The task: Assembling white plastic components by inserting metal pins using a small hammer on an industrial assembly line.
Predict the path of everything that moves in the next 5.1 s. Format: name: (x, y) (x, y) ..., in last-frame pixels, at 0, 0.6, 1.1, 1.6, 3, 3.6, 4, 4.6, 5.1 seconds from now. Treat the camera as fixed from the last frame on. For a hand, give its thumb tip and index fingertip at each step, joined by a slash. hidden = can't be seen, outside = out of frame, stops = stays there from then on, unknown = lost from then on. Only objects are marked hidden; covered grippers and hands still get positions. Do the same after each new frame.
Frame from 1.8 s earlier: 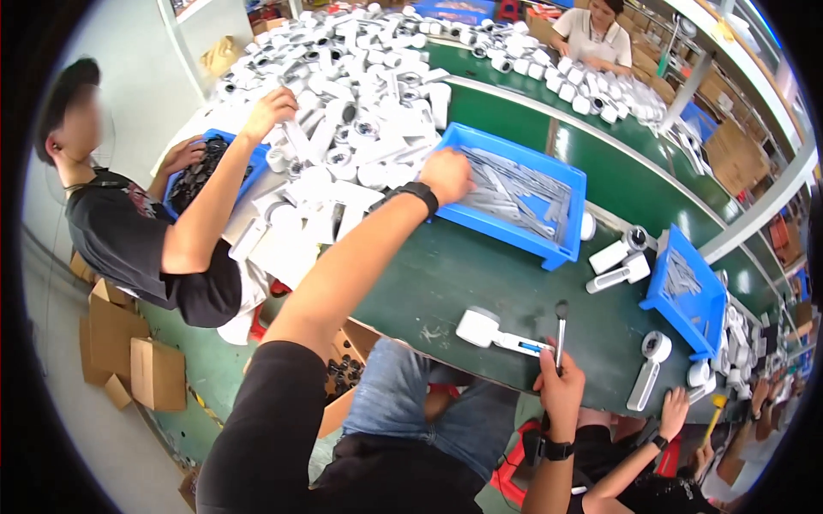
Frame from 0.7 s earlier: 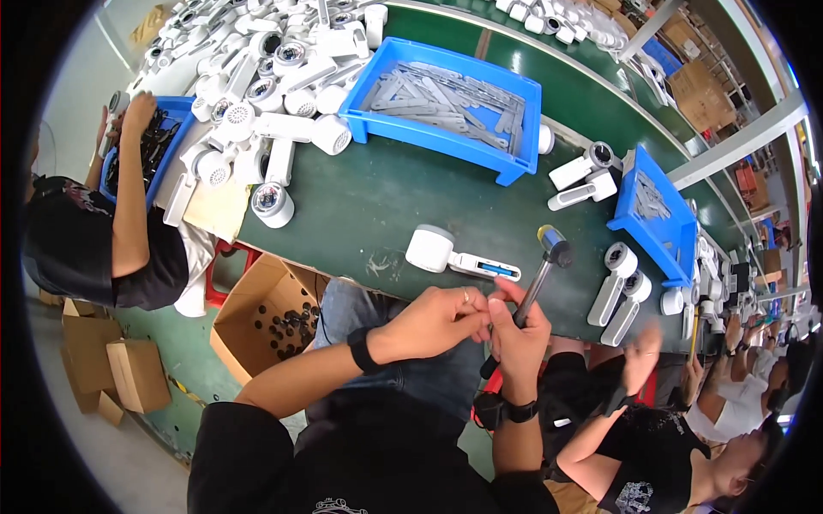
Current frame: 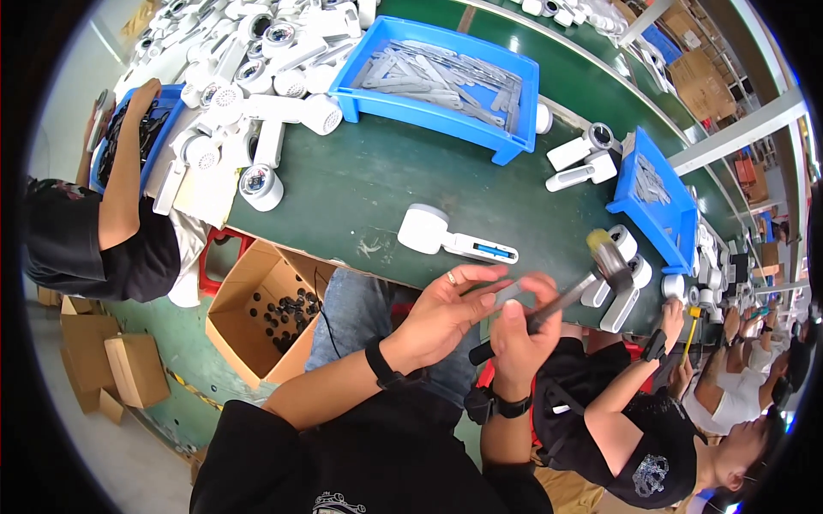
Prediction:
small mallet with yellow and black head: (566, 298) (555, 298) (531, 302) (524, 233) (526, 231) (536, 284) (544, 296) (525, 278) (535, 264)
white handheld fan body: (451, 240) (451, 240) (451, 240) (450, 223) (466, 223) stops
flat grey cover strip: (495, 288) (511, 304) (484, 303) (477, 232) (483, 237) (491, 235) (492, 235) (489, 235) (449, 224)
left hand: (490, 301)/(496, 273) (488, 317)/(491, 286) (471, 312)/(489, 288) (448, 235)/(465, 205) (465, 244)/(483, 233) (467, 236)/(485, 231) (467, 236)/(484, 233) (467, 239)/(478, 236) (431, 240)/(449, 214)
right hand: (509, 304)/(527, 283) (504, 310)/(500, 297) (485, 314)/(489, 300) (498, 247)/(496, 232) (503, 236)/(494, 239) (531, 326)/(539, 287) (520, 331)/(531, 294) (515, 318)/(527, 283) (528, 317)/(538, 280)

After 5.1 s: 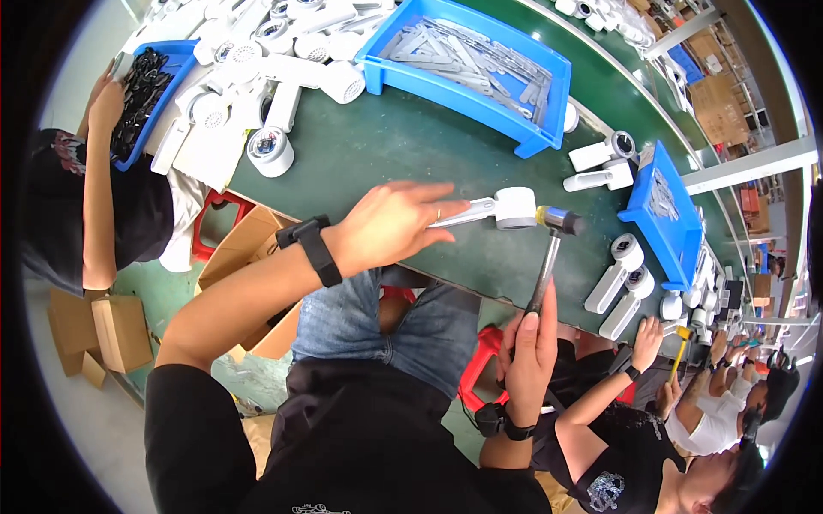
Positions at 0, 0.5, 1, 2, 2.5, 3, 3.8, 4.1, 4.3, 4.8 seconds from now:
small mallet with yellow and black head: (548, 263) (530, 241) (523, 240) (505, 236) (542, 251) (481, 236) (600, 286) (595, 255) (548, 219) (554, 226)
white handheld fan body: (486, 208) (486, 201) (483, 199) (480, 199) (480, 198) (479, 200) (450, 138) outside hidden hidden
white handheld fan body: (616, 271) (616, 271) (616, 271) (616, 271) (616, 271) (616, 271) (606, 266) (502, 245) (467, 218) (461, 217)
flat grey cover strip: (465, 212) (466, 199) (466, 197) (465, 196) (461, 194) (455, 196) (422, 131) hidden hidden hidden
left hand: (444, 226)/(467, 201) (443, 214)/(460, 196) (441, 211)/(459, 195) (440, 211)/(460, 193) (442, 208)/(448, 136) (445, 213)/(435, 122) (392, 145)/(405, 126) outside outside (453, 59)/(460, 52)
right hand: (535, 316)/(548, 279) (506, 301)/(531, 258) (507, 292)/(531, 247) (497, 296)/(524, 251) (506, 311)/(537, 259) (472, 292)/(490, 239) (588, 315)/(602, 306) (554, 277)/(551, 263) (525, 240)/(514, 234) (528, 246)/(527, 232)

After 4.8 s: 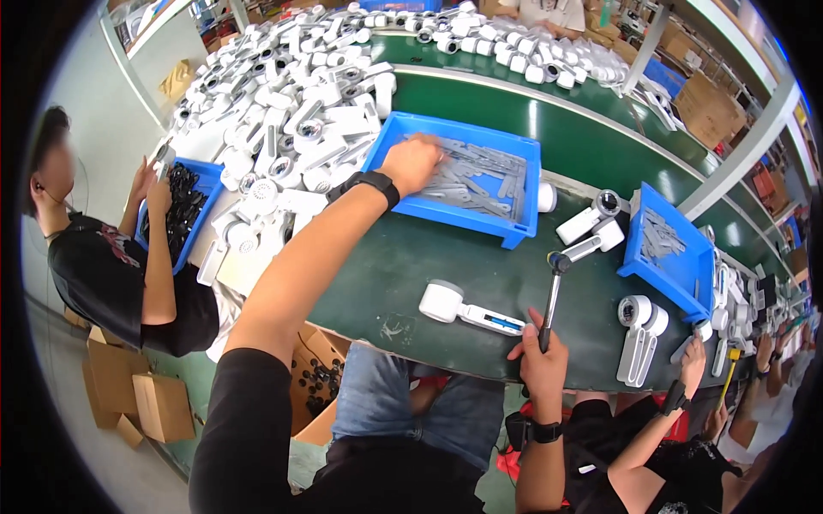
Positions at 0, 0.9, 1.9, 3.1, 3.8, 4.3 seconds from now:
small mallet with yellow and black head: (552, 302) (594, 322) (535, 280) (529, 360) (540, 356) (517, 350)
white handheld fan body: (465, 311) (466, 313) (468, 308) (482, 310) (473, 310) (471, 310)
flat grey cover strip: hidden (519, 321) (497, 314) (504, 317) (501, 315) (495, 312)
left hand: (437, 169)/(442, 161) (469, 322)/(476, 294) (470, 318)/(477, 304) (487, 322)/(500, 316) (475, 318)/(486, 306) (478, 320)/(486, 310)
right hand: (528, 326)/(529, 312) (536, 337)/(534, 333) (515, 312)/(517, 306) (531, 406)/(549, 370) (528, 397)/(545, 362) (510, 391)/(528, 354)

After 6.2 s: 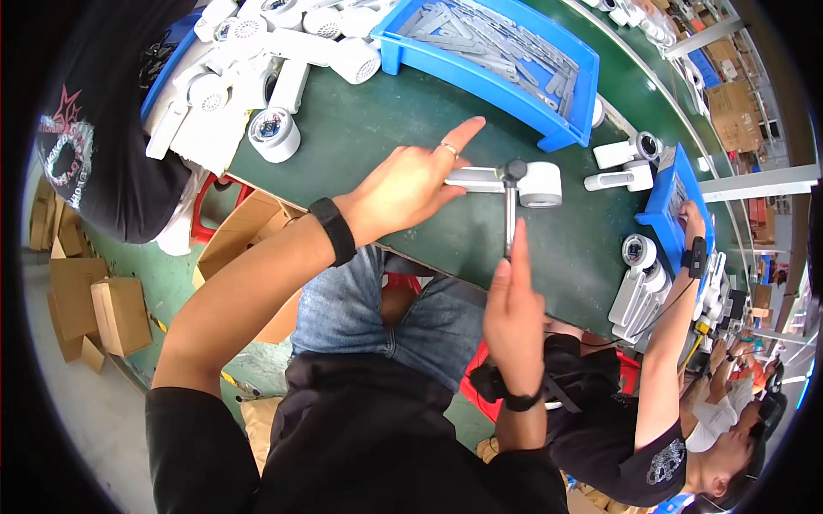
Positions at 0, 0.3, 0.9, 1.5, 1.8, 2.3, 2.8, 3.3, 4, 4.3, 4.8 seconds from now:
small mallet with yellow and black head: (511, 221) (524, 227) (623, 296) (562, 238) (570, 232) (565, 231) (606, 257) (611, 267) (570, 235) (569, 229) (561, 238)
white handheld fan body: (504, 181) (515, 186) outside hidden hidden hidden hidden hidden hidden hidden hidden
white handheld fan body: (633, 274) (633, 274) (636, 285) (512, 239) (528, 215) (507, 222) (521, 227) (521, 227) (512, 223) stops
flat grey cover strip: hidden hidden hidden hidden hidden hidden (557, 196) (546, 247) (528, 240) stops
left hand: (460, 191)/(485, 136) (462, 193)/(481, 119) outside outside (441, 39)/(444, 28) (426, 16)/(426, 18) (538, 169)/(539, 148) (512, 237)/(534, 199) (504, 232)/(525, 211) stops
right hand: (521, 288)/(547, 239) (500, 275)/(523, 230) (615, 318)/(626, 311) (530, 287)/(527, 252) (538, 257)/(542, 237) (542, 254)/(541, 236) (565, 265)/(565, 240) (568, 268)/(563, 266) (547, 258)/(543, 252) stops

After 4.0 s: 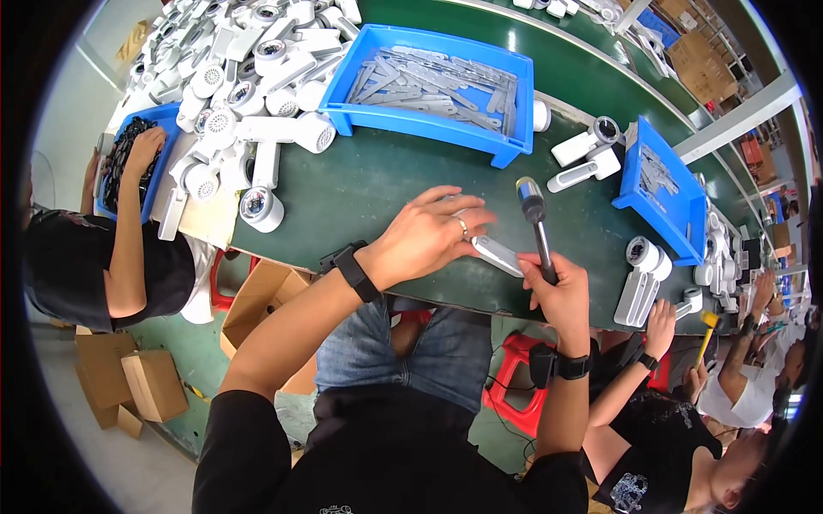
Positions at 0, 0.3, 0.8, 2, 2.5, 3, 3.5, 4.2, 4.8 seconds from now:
small mallet with yellow and black head: (540, 238) (537, 233) (531, 244) (570, 292) (566, 318) (575, 310) (535, 274) (518, 246) (493, 248)
white handheld fan body: (475, 242) (483, 241) (478, 240) (494, 247) (500, 248) (464, 254) (458, 215) (466, 214) (458, 211)
flat grey cover strip: (499, 253) (501, 253) (497, 254) (512, 259) (515, 259) (466, 280) (438, 209) (453, 210) (443, 211)
left hand: (474, 251)/(487, 227) (472, 255)/(485, 235) (472, 256)/(488, 233) (492, 263)/(507, 260) (496, 264)/(509, 259) (463, 262)/(478, 261) (417, 231)/(433, 205) (423, 230)/(444, 207) (425, 231)/(421, 162)
right hand: (521, 265)/(518, 260) (520, 261)/(518, 260) (520, 265)/(518, 261) (555, 322)/(567, 288) (540, 352)/(560, 314) (554, 350)/(574, 307) (528, 322)/(542, 280) (501, 294)/(519, 251) (490, 303)/(502, 252)

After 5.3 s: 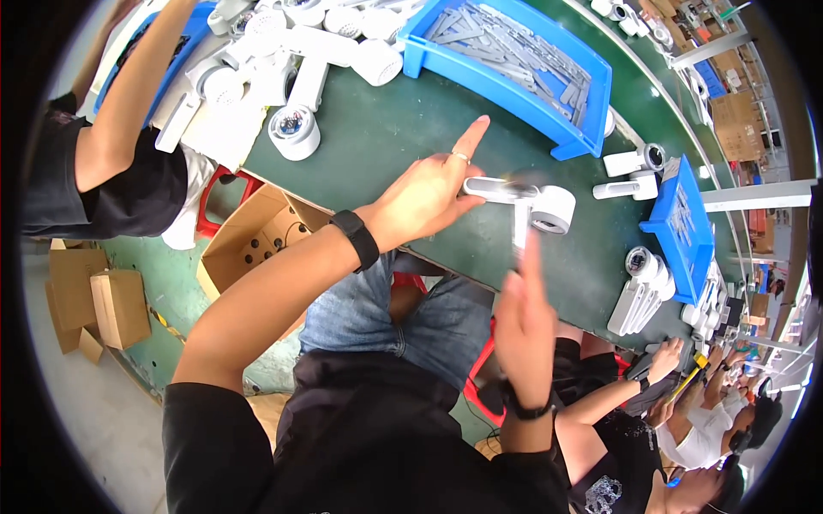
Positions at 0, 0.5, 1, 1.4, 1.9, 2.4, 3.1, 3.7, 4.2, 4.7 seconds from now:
small mallet with yellow and black head: (519, 234) (582, 312) (555, 364) (614, 309) (620, 306) (578, 240) (568, 238) (582, 266) (607, 304) (580, 260)
white handheld fan body: (525, 197) (534, 113) hidden hidden hidden hidden hidden hidden hidden hidden
white handheld fan body: (631, 284) (631, 284) (631, 284) (633, 288) (627, 280) (525, 234) (537, 212) (566, 214) (543, 224) (540, 220)
flat grey cover strip: (496, 188) (479, 111) hidden hidden hidden hidden hidden hidden hidden hidden
flat grey cover strip: hidden hidden hidden hidden hidden hidden (554, 94) (549, 276) (564, 284) (553, 243)
left hand: (475, 201)/(482, 118) (451, 151)/(416, 71) outside (413, 29)/outside (434, 186)/(448, 160) (500, 67)/(504, 59) (559, 58)/(558, 58) (549, 274)/(581, 240) (532, 242)/(555, 222) (540, 242)/(559, 218)
right hand: (505, 282)/(525, 236) (553, 325)/(555, 315) (538, 366)/(540, 366) (595, 338)/(616, 321) (601, 320)/(608, 307) (542, 272)/(546, 246) (554, 256)/(541, 247) (551, 287)/(549, 269) (579, 309)/(576, 299) (566, 266)/(568, 257)

